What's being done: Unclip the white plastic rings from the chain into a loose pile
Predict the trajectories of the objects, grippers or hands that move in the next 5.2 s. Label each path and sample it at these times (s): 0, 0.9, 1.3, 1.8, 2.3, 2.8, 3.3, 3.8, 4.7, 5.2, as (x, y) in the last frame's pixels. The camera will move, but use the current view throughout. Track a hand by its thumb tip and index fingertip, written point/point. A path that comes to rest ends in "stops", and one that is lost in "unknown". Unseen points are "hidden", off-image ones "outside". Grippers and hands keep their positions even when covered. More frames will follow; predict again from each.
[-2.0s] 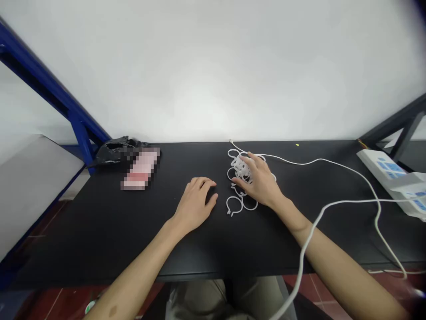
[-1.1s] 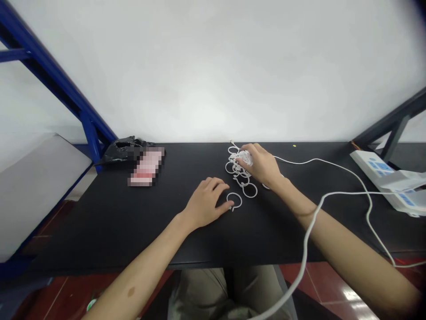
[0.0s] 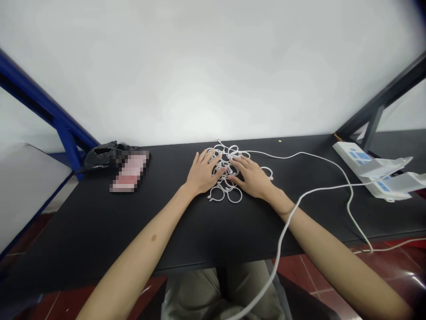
pile of white plastic rings: (224, 167) (226, 174) (227, 176) (227, 174) (225, 171) (226, 171) (225, 173) (223, 175) (225, 171) (225, 171)
left hand: (225, 169)/(221, 156) (214, 172)/(213, 155) (224, 179)/(209, 154) (221, 174)/(215, 161) (222, 183)/(219, 165) (222, 180)/(214, 171) (209, 169)/(212, 166) (207, 170)/(211, 170) (207, 192)/(210, 190) (205, 184)/(206, 184)
right hand: (228, 177)/(229, 161) (227, 177)/(229, 159) (227, 185)/(231, 159) (230, 172)/(233, 155) (231, 170)/(234, 157) (234, 166)/(237, 154) (231, 170)/(233, 159) (234, 167)/(235, 160) (218, 192)/(215, 187) (218, 193)/(221, 192)

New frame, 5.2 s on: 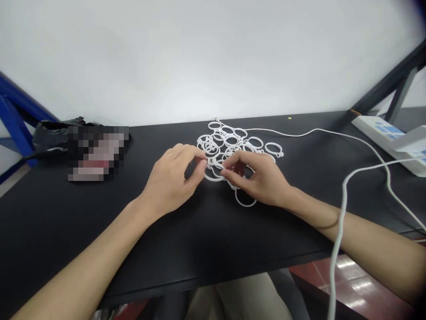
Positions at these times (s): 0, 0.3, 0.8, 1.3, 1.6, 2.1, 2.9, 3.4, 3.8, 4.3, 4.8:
white plastic ring: (214, 172) (215, 169) (212, 175) (212, 178) (211, 177) (213, 174) (215, 175) (211, 172) (158, 147) (151, 147) (151, 147)
white plastic ring: hidden hidden hidden hidden hidden hidden hidden hidden (223, 169) (218, 166) (211, 174)
left hand: (203, 161)/(204, 162) (205, 165)/(206, 164) (208, 167)/(210, 165) (209, 169)/(211, 164) (220, 183)/(215, 161) (219, 182)/(217, 164) (220, 184)/(219, 164) (216, 178)/(215, 161) (162, 148)/(158, 128) (215, 163)/(213, 174) (210, 164)/(216, 160)
right hand: (223, 174)/(226, 172) (220, 177)/(226, 174) (225, 176)/(216, 165) (226, 176)/(216, 171) (226, 174)/(220, 171) (228, 171)/(223, 169) (230, 173)/(227, 173) (226, 169)/(221, 158) (224, 176)/(225, 175) (223, 168)/(222, 169) (225, 171)/(216, 161)

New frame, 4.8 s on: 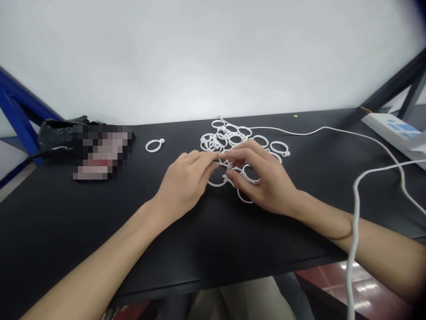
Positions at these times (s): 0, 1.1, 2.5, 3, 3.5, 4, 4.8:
white plastic ring: (217, 175) (219, 170) (156, 147) stops
white plastic ring: hidden hidden (221, 162) (215, 168) (218, 170) (212, 166) (214, 172)
left hand: (215, 164)/(221, 160) (226, 178)/(226, 161) (211, 154)/(212, 156) (210, 159)/(211, 160) (226, 178)/(224, 155) (209, 151)/(224, 170) (228, 180)/(224, 161)
right hand: (230, 171)/(221, 161) (233, 166)/(229, 168) (232, 165)/(228, 168) (230, 168)/(221, 156) (231, 166)/(227, 162) (233, 165)/(221, 150) (230, 168)/(224, 164)

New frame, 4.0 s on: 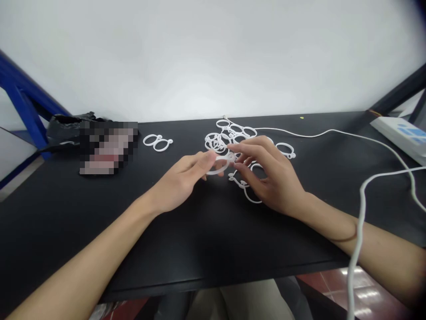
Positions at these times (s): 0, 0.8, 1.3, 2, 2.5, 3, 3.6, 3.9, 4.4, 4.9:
white plastic ring: (218, 165) (220, 171) (222, 172) (172, 148) stops
white plastic ring: hidden hidden hidden hidden (228, 170) (224, 167) (221, 166) (218, 166) (221, 170) (221, 175)
white plastic ring: hidden hidden hidden hidden (226, 187) (220, 183) (229, 170) (234, 163) (227, 169) (228, 171)
left hand: (216, 150)/(229, 169) (233, 180)/(229, 160) (231, 179)/(228, 161) (188, 145)/(183, 130) (231, 181)/(230, 160) (227, 177)/(225, 153) (223, 175)/(222, 154) (223, 174)/(221, 154) (226, 176)/(226, 154) (215, 153)/(222, 188)
right hand: (238, 165)/(227, 149) (235, 168)/(229, 164) (237, 168)/(233, 168) (237, 177)/(235, 175) (234, 172)/(236, 168) (231, 176)/(229, 172) (235, 167)/(238, 168) (242, 159)/(245, 163) (239, 169)/(229, 155) (237, 174)/(229, 170)

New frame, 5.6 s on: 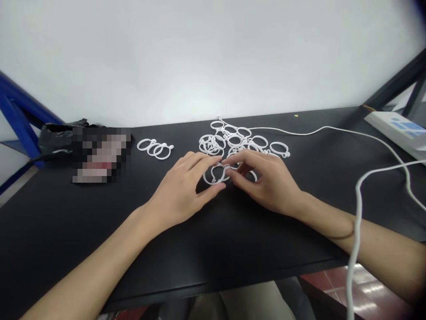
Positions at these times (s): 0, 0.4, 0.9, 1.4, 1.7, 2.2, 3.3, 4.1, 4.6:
white plastic ring: (214, 174) (215, 175) (212, 170) (172, 165) (153, 163) stops
white plastic ring: (220, 173) (220, 173) (220, 173) (217, 172) (218, 172) (214, 173) (165, 153) (164, 160) (164, 160)
white plastic ring: (247, 177) (247, 177) (247, 177) (247, 177) (247, 177) (247, 177) (246, 179) (217, 176) (217, 177)
left hand: (221, 182)/(223, 161) (223, 185)/(221, 163) (216, 174)/(213, 159) (192, 163)/(197, 143) (213, 179)/(212, 177) (219, 184)/(210, 185) (174, 151)/(172, 151) (221, 184)/(225, 164) (222, 185)/(223, 165)
right hand: (229, 172)/(225, 167) (230, 174)/(226, 172) (228, 171)/(224, 162) (225, 177)/(220, 178) (229, 170)/(221, 170) (227, 175)/(217, 169) (239, 183)/(234, 178) (230, 175)/(226, 169) (233, 176)/(231, 175)

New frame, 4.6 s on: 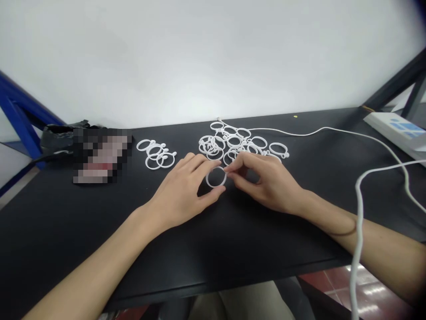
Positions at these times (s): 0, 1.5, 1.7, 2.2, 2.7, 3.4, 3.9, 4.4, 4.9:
white plastic ring: (216, 177) (167, 154) stops
white plastic ring: hidden (220, 173) (222, 177) (220, 171) (221, 170) (220, 169) (217, 167) (217, 172) (206, 163)
white plastic ring: hidden hidden (224, 164) (234, 159) (237, 157) (237, 172) (231, 178) stops
left hand: (221, 185)/(222, 166) (217, 181)/(217, 183) (217, 182)/(219, 185) (218, 181)/(217, 180) (218, 179)/(219, 180) (210, 169)/(217, 177) (210, 171)/(216, 175) (221, 181)/(217, 156) (209, 168)/(206, 151)
right hand: (232, 176)/(230, 176) (231, 172)/(221, 168) (234, 169)/(223, 164) (243, 153)/(239, 152) (243, 152)/(240, 150) (233, 165)/(224, 159) (234, 165)/(224, 159) (232, 168)/(227, 165) (226, 176)/(223, 156)

